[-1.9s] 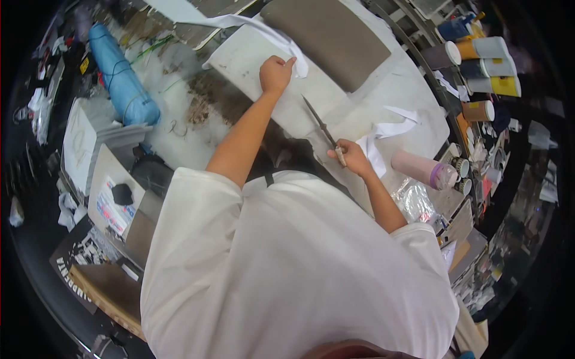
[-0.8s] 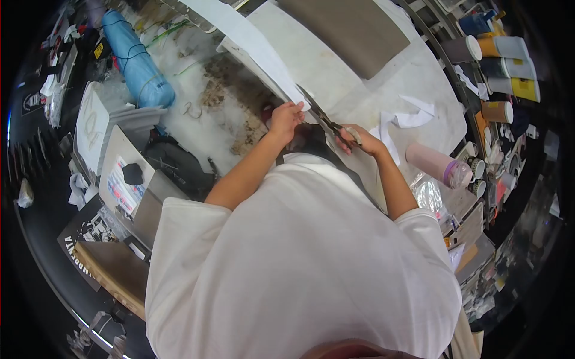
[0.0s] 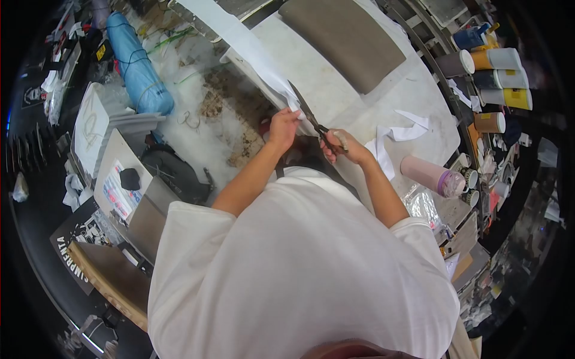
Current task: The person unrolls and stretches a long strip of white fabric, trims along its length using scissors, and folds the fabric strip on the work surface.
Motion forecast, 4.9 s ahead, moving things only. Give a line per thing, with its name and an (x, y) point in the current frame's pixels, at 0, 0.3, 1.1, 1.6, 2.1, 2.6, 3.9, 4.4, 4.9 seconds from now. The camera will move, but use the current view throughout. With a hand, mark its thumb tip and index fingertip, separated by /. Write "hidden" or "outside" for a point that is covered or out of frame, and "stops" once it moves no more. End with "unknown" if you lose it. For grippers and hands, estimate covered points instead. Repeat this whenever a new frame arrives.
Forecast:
large scissors with wrapped handle: (315, 124) (309, 123) (300, 120) (295, 116) (288, 102) (284, 96) (261, 78) (262, 74) (265, 71)
long white fabric strip: (241, 40) (238, 41) (239, 47) (235, 47) (232, 43) (231, 42) (221, 39) (213, 37) (214, 36)
left hand: (296, 111)/(297, 109) (295, 117)/(300, 114) (291, 119)/(296, 123) (293, 121)/(296, 125) (293, 119)/(297, 124) (294, 120)/(298, 123) (295, 120)/(298, 126) (276, 107)/(273, 100) (224, 60)/(226, 61)
right hand: (328, 131)/(326, 146) (317, 130)/(322, 147) (306, 133)/(316, 143) (295, 123)/(308, 134) (288, 108)/(302, 121) (284, 105)/(299, 114) (260, 85)/(276, 92) (263, 80)/(278, 91) (268, 81)/(284, 87)

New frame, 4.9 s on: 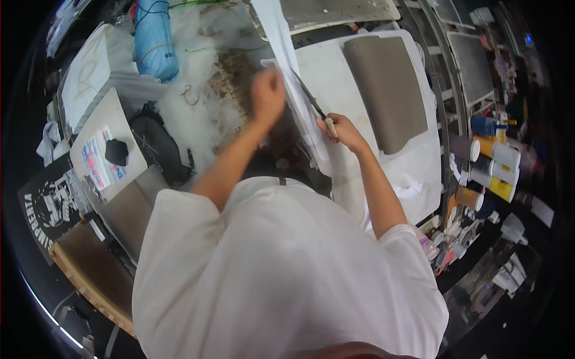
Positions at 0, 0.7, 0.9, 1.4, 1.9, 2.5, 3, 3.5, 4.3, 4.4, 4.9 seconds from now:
large scissors with wrapped handle: (316, 107) (320, 106) (322, 104) (320, 104) (319, 104) (312, 100) (313, 99) (309, 98) (308, 94) (311, 95) (326, 108)
long white fabric strip: (281, 43) (298, 44) (294, 32) (291, 37) (289, 39) (284, 36) (283, 34) (283, 30) (278, 33) (277, 31) (284, 40)
left hand: (281, 76)/(282, 78) (309, 36)/(306, 32) (300, 102)/(290, 107) (311, 124)/(301, 100) (315, 135)/(309, 110) (314, 140)/(315, 121) (314, 139)/(313, 118) (312, 138)/(312, 117) (312, 139)/(313, 125) (312, 132)/(310, 119) (299, 96)/(297, 97)
right hand: (317, 120)/(327, 130) (319, 116)/(323, 131) (324, 113)/(325, 128) (321, 115)/(328, 127) (320, 117)/(330, 127) (314, 111)/(322, 124) (317, 108)/(322, 122) (308, 110)/(318, 121) (306, 106)/(316, 116) (313, 105)/(319, 117) (330, 119)/(333, 135)

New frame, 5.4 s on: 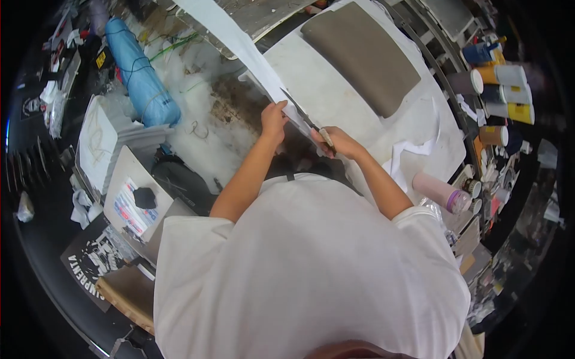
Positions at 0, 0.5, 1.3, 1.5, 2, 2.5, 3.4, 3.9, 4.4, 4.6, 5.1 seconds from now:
large scissors with wrapped handle: (305, 118) (327, 126) (349, 108) (329, 106) (303, 92) (276, 67) (327, 91) (315, 90) (310, 88) (305, 87) (295, 83)
long white fabric strip: (247, 54) (253, 48) (247, 44) (244, 42) (234, 36) (201, 11) (244, 40) (248, 45) (249, 47) (249, 47) (244, 45)
left hand: (286, 102)/(285, 102) (304, 116)/(307, 112) (329, 146)/(321, 147) (297, 119)/(298, 101) (288, 123)/(290, 95) (273, 60)/(284, 61) (292, 102)/(294, 94) (288, 119)/(294, 96) (287, 120)/(294, 97) (288, 120)/(295, 97) (287, 116)/(291, 98)
right hand: (311, 130)/(323, 144) (332, 135)/(340, 150) (345, 131)/(358, 133) (337, 121)/(342, 133) (310, 102)/(322, 112) (339, 78)/(330, 78) (329, 122)/(326, 108) (324, 105)/(322, 105) (319, 101)/(316, 102) (313, 100)/(312, 101) (304, 98)/(307, 94)

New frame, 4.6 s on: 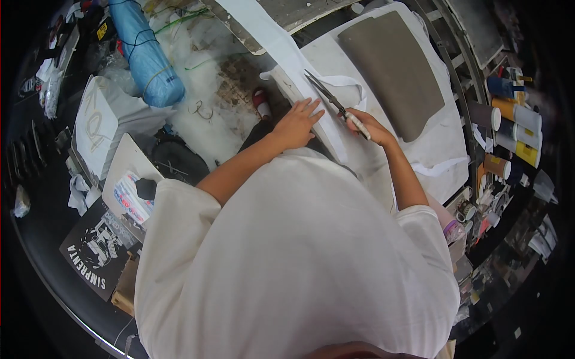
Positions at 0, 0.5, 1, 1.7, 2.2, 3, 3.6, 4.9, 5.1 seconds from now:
large scissors with wrapped handle: (337, 104) (326, 96) (323, 101) (323, 100) (321, 92) (318, 90) (318, 94) (303, 77) (299, 73)
long white fabric strip: (280, 48) (275, 44) (269, 33) (272, 35) (276, 43) (275, 45) (277, 46) (262, 35) (261, 33)
left hand: (312, 135)/(324, 111) (312, 130)/(319, 112) (302, 65)/(307, 62) (306, 75)/(308, 71) (295, 91)/(290, 89) (302, 86)/(305, 88) (303, 88)/(306, 86) (300, 88)/(301, 89) (299, 88)/(299, 91)
right hand: (344, 122)/(341, 119) (335, 118)/(335, 108) (331, 128)/(338, 110) (325, 122)/(335, 101) (329, 111)/(327, 111) (326, 106)/(323, 107) (324, 111)/(324, 113) (310, 92)/(311, 97) (305, 88)/(309, 96)

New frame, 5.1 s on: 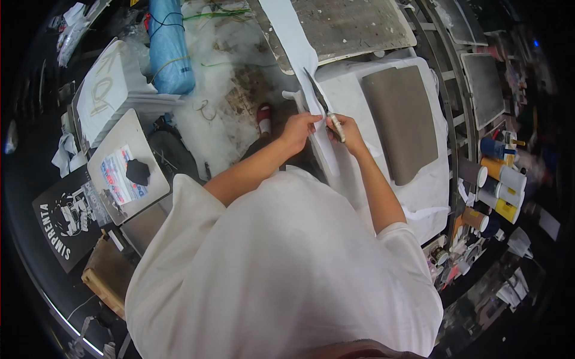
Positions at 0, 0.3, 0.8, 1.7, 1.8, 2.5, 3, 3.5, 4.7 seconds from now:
large scissors with wrapped handle: (323, 103) (322, 99) (317, 90) (308, 84) (306, 78) (298, 68) (296, 61) (291, 53) (285, 36)
long white fabric strip: (301, 56) (300, 53) (294, 49) (285, 41) (283, 37) (277, 31) (274, 26) (272, 22) (273, 15)
left hand: (319, 116)/(319, 119) (319, 118)/(321, 118) (318, 118)/(321, 118) (315, 120)/(314, 120) (316, 122)/(314, 122) (313, 123)/(313, 124) (314, 126)/(311, 128) (313, 127)/(311, 130) (316, 129)/(306, 136)
right hand: (326, 118)/(326, 126) (325, 114)/(324, 121) (321, 102)/(322, 113) (308, 97)/(313, 98) (307, 92)/(311, 94) (298, 79)/(304, 86) (297, 72)/(300, 80) (291, 63)/(297, 75) (284, 44)/(289, 55)

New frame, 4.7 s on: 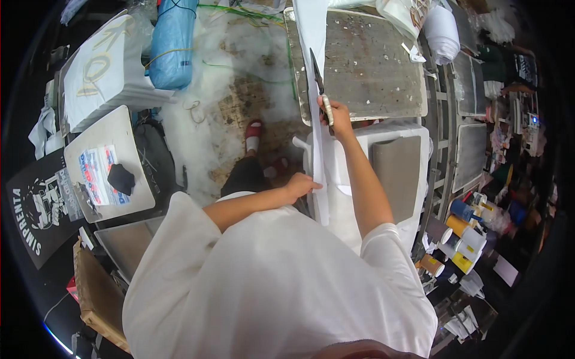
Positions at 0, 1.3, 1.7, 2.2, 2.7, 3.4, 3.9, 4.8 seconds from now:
large scissors with wrapped handle: (321, 88) (320, 67) (320, 68) (319, 65) (320, 56) (316, 53) (314, 43) (310, 29)
long white fabric strip: (313, 54) (311, 50) (309, 52) (309, 50) (308, 42) (304, 39) stops
left hand: (321, 187)/(311, 191) (321, 187)/(311, 189) (320, 195)/(315, 194) (320, 202)/(315, 198) (321, 201)/(310, 198) (317, 203)/(310, 199) stops
right hand: (318, 97)/(317, 108) (318, 79)/(318, 92) (318, 82)/(319, 91) (317, 76)/(317, 88) (321, 66)/(320, 84) (314, 61)/(315, 76) (311, 50)/(312, 66) (306, 36)/(313, 53)

